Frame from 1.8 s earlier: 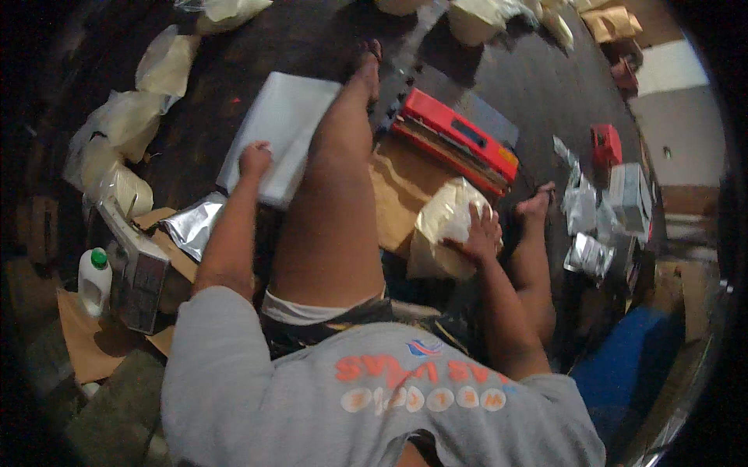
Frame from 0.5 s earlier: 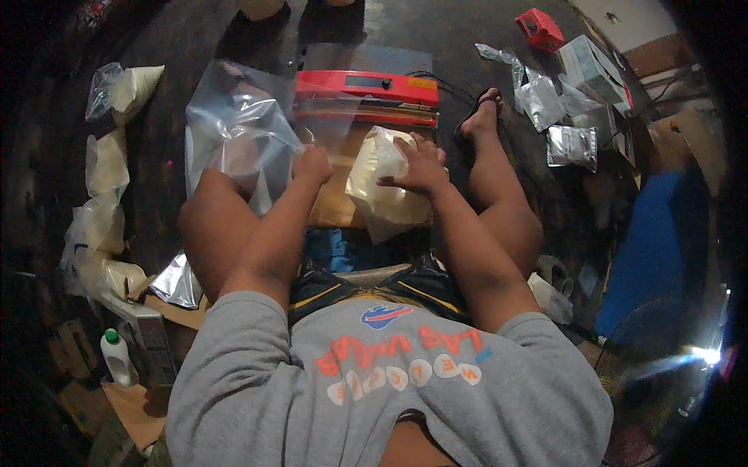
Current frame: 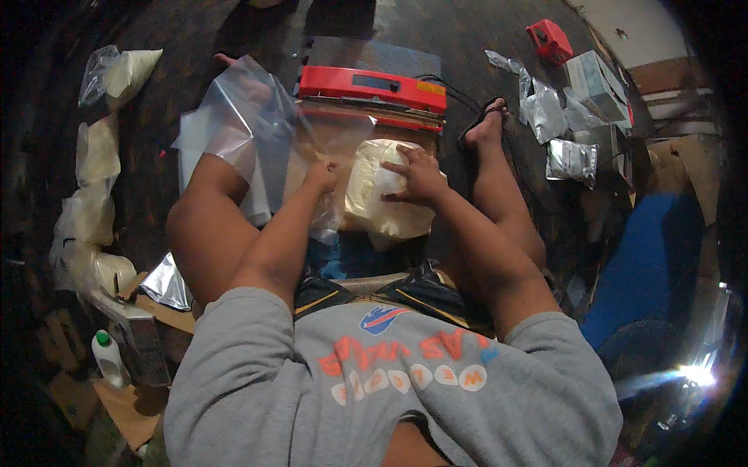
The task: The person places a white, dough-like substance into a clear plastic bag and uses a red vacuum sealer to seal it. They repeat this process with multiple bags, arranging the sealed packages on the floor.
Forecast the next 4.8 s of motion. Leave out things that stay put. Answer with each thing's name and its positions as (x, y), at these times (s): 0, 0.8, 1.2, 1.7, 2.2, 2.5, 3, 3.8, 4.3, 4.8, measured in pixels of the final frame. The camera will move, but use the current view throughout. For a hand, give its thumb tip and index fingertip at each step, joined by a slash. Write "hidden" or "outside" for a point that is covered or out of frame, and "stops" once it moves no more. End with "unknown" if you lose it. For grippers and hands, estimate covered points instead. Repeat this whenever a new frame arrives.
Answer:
sealed bag of cream-colored powder: (386, 190) (377, 195) (379, 192) (363, 200) (362, 204) (362, 211) (372, 207) (379, 210) (380, 226) (390, 234)
clear plastic outer bag: (267, 142) (273, 147) (290, 144) (296, 156) (308, 157) (323, 167) (335, 163) (323, 139) (331, 177) (357, 172)
left hand: (338, 174)/(336, 165) (346, 198)/(340, 168) (356, 193)/(351, 161) (362, 232)/(373, 206) (333, 217)/(316, 219) (330, 214)/(311, 214) (356, 240)/(340, 218) (281, 201)/(311, 212) (321, 217)/(348, 225) (349, 203)/(377, 212)
right hand: (387, 202)/(385, 165) (353, 185)/(364, 151) (389, 176)/(389, 146) (369, 149)/(374, 147) (374, 150)/(373, 163) (388, 169)/(391, 172) (403, 200)/(397, 165) (444, 157)/(427, 172) (456, 195)/(422, 208) (420, 214)/(406, 205)

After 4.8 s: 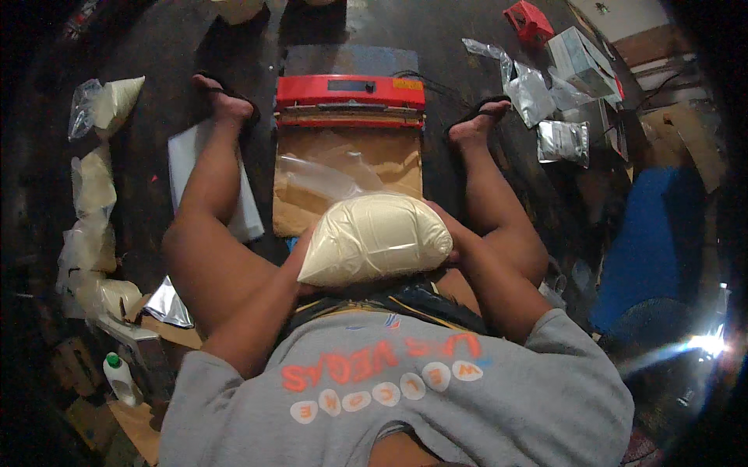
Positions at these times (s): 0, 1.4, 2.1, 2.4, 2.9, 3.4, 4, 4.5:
sealed bag of cream-colored powder: (376, 239) (359, 211) (358, 190) (361, 195) (361, 218) (358, 220) (351, 211) (354, 217)
clear plastic outer bag: (337, 181) (333, 189) (319, 181) (343, 202) (330, 209) (331, 210) (326, 203) (332, 207)
left hand: (332, 213)/(362, 218) (316, 216)/(317, 224) (321, 189)/(339, 198) (306, 209)/(314, 204) (307, 224)/(313, 223) (331, 220)/(338, 223) (325, 203)/(332, 203) (314, 207)/(324, 205)
right hand: (403, 216)/(390, 209) (406, 203)/(410, 188) (406, 177)/(408, 178) (415, 183)/(417, 183) (425, 201)/(426, 201) (398, 197)/(395, 195) (393, 170)/(381, 175) unknown

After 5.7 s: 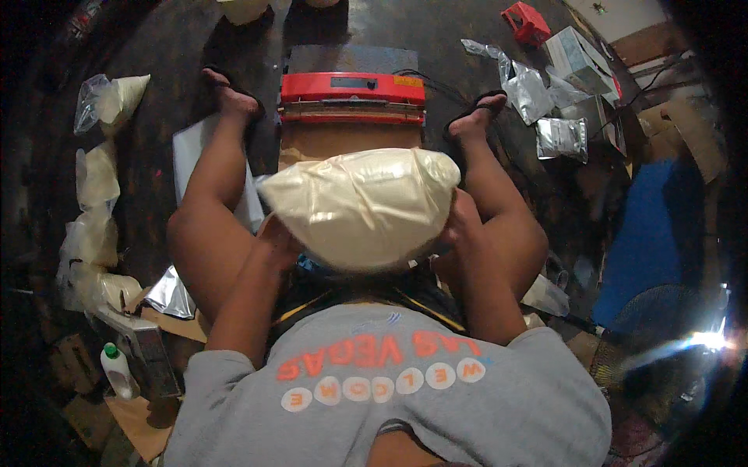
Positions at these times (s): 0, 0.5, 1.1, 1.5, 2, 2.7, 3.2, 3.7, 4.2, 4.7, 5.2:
sealed bag of cream-colored powder: (365, 204) (366, 198) (361, 206) (363, 192) (362, 201) (367, 203) (371, 194) (363, 206) (345, 175) (353, 165) (352, 164)
clear plastic outer bag: (362, 216) (364, 209) (364, 215) (369, 203) (370, 211) (377, 208) (375, 198) (367, 209) (350, 168) (357, 163) (355, 160)
left hand: (291, 192)/(310, 185) (285, 181)/(306, 178) (291, 206)/(279, 215) (297, 203)/(295, 203) (315, 219)/(310, 207) (387, 230)/(412, 212) (411, 235)/(416, 217) (289, 262)/(271, 222) (234, 160)/(227, 155) (281, 172)/(278, 158) (287, 174)/(290, 163)
right hand: (437, 175)/(417, 179) (447, 168)/(426, 172) (438, 192)/(446, 184) (331, 212)/(305, 202) (319, 214)/(311, 206) (460, 203)/(464, 197) (449, 211)/(447, 200) (465, 183)/(466, 175) (482, 135)/(483, 130) (447, 138)/(452, 132) (421, 165)/(422, 149)

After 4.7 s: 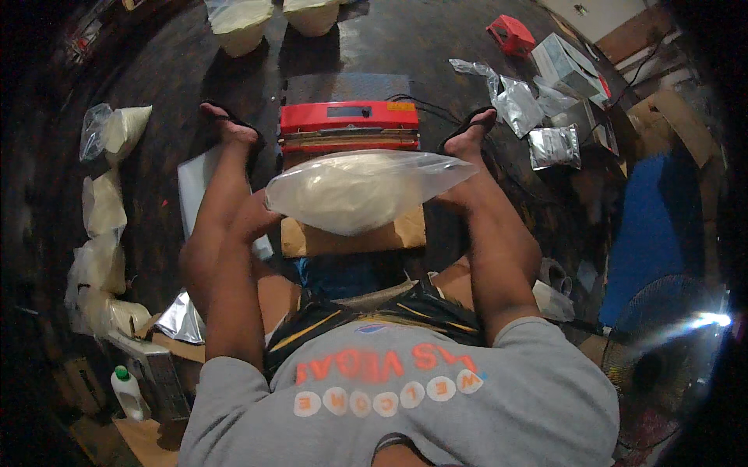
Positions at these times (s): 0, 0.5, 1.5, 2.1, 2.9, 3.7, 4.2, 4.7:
sealed bag of cream-colored powder: (353, 193) (352, 191) (349, 221) (351, 218) (350, 221) (346, 199) (343, 201) (344, 205)
clear plastic outer bag: (356, 190) (355, 188) (349, 214) (351, 213) (351, 213) (346, 195) (343, 196) (344, 201)
left hand: (284, 202)/(281, 189) (291, 204)/(293, 193) (293, 195)/(296, 195) (269, 194)/(270, 194) (276, 176)/(280, 179) (278, 151)/(281, 159) (280, 150)/(282, 158) (277, 160)/(269, 172)
right hand: (441, 160)/(446, 153) (418, 188)/(418, 173) (407, 189)/(401, 185) (429, 182)/(418, 190) (425, 175)/(417, 178) (411, 150)/(415, 151) (412, 147)/(408, 157) (406, 152)/(414, 163)

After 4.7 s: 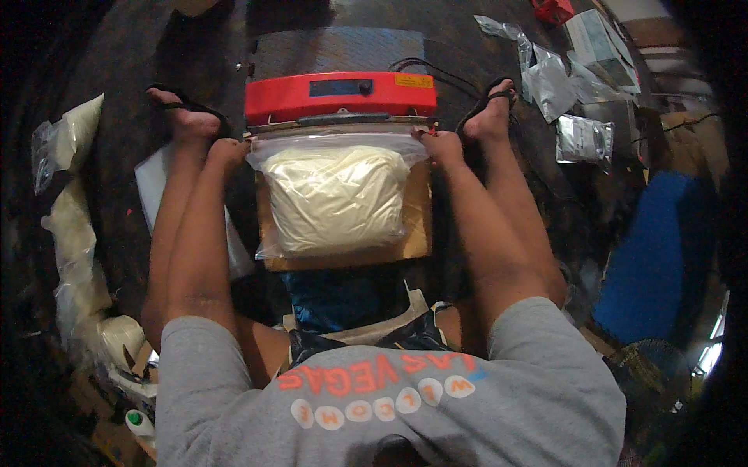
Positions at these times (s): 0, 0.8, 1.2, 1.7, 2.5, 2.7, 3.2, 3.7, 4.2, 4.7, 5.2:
sealed bag of cream-colored powder: (337, 198) (339, 189) (327, 193) (330, 192) (328, 193) (329, 193) (322, 194) (324, 194) (330, 198) (348, 198) (374, 293)
clear plastic outer bag: (337, 194) (338, 184) (325, 190) (328, 189) (325, 190) (325, 190) (319, 191) (321, 191) (328, 195) (347, 192) (379, 282)
left hand: (253, 142)/(245, 156) (268, 163)/(274, 173) (359, 198)/(335, 164) (361, 199)/(340, 167) (366, 196)/(343, 164) (366, 196)/(342, 163) (365, 195)/(341, 165) (362, 196)/(340, 166) (357, 193)/(331, 165) (309, 174)/(284, 174) (296, 316)/(205, 223)
right hand: (417, 133)/(426, 146) (391, 168)/(395, 170) (375, 108)/(383, 97) (368, 127)/(374, 123) (369, 126)/(377, 120) (370, 124)/(378, 116) (367, 125)/(374, 118) (366, 126)/(373, 120) (368, 127)/(379, 113) (386, 180)/(397, 170) (469, 273)/(481, 208)

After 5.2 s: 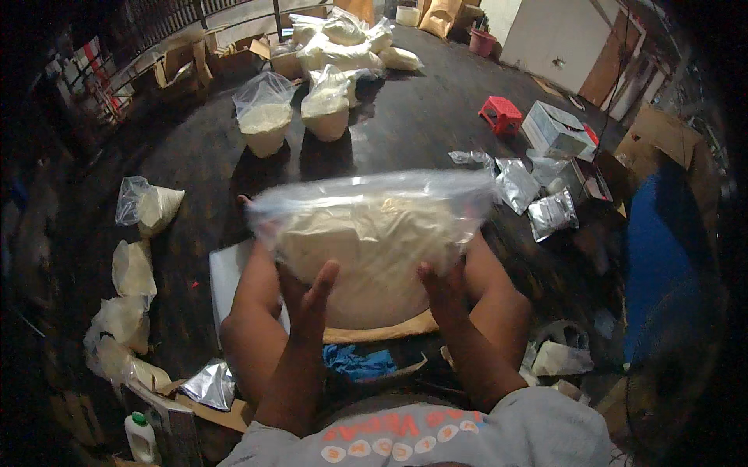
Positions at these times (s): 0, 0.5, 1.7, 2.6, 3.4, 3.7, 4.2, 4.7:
sealed bag of cream-colored powder: (369, 257) outside hidden hidden hidden hidden hidden hidden
clear plastic outer bag: (369, 243) outside hidden hidden hidden hidden hidden hidden
open clear bag of cream-colored powder: (326, 111) (326, 111) (326, 111) (313, 113) (396, 213) (368, 266) (380, 295) (384, 300)
left hand: (334, 267)/(294, 237) (358, 108)/(344, 68) (263, 369)/(242, 332) (230, 273)/(232, 271) (225, 330)/(222, 310) (220, 332)/(219, 312) (283, 309)/(268, 304) (380, 256)/(374, 262)
right hand: (416, 251)/(427, 237) (379, 90)/(410, 55) (418, 192)/(419, 175) (331, 109)/(332, 103) (371, 153)/(370, 139) (447, 205)/(453, 187) (454, 297)/(459, 288) (428, 284)/(437, 279)

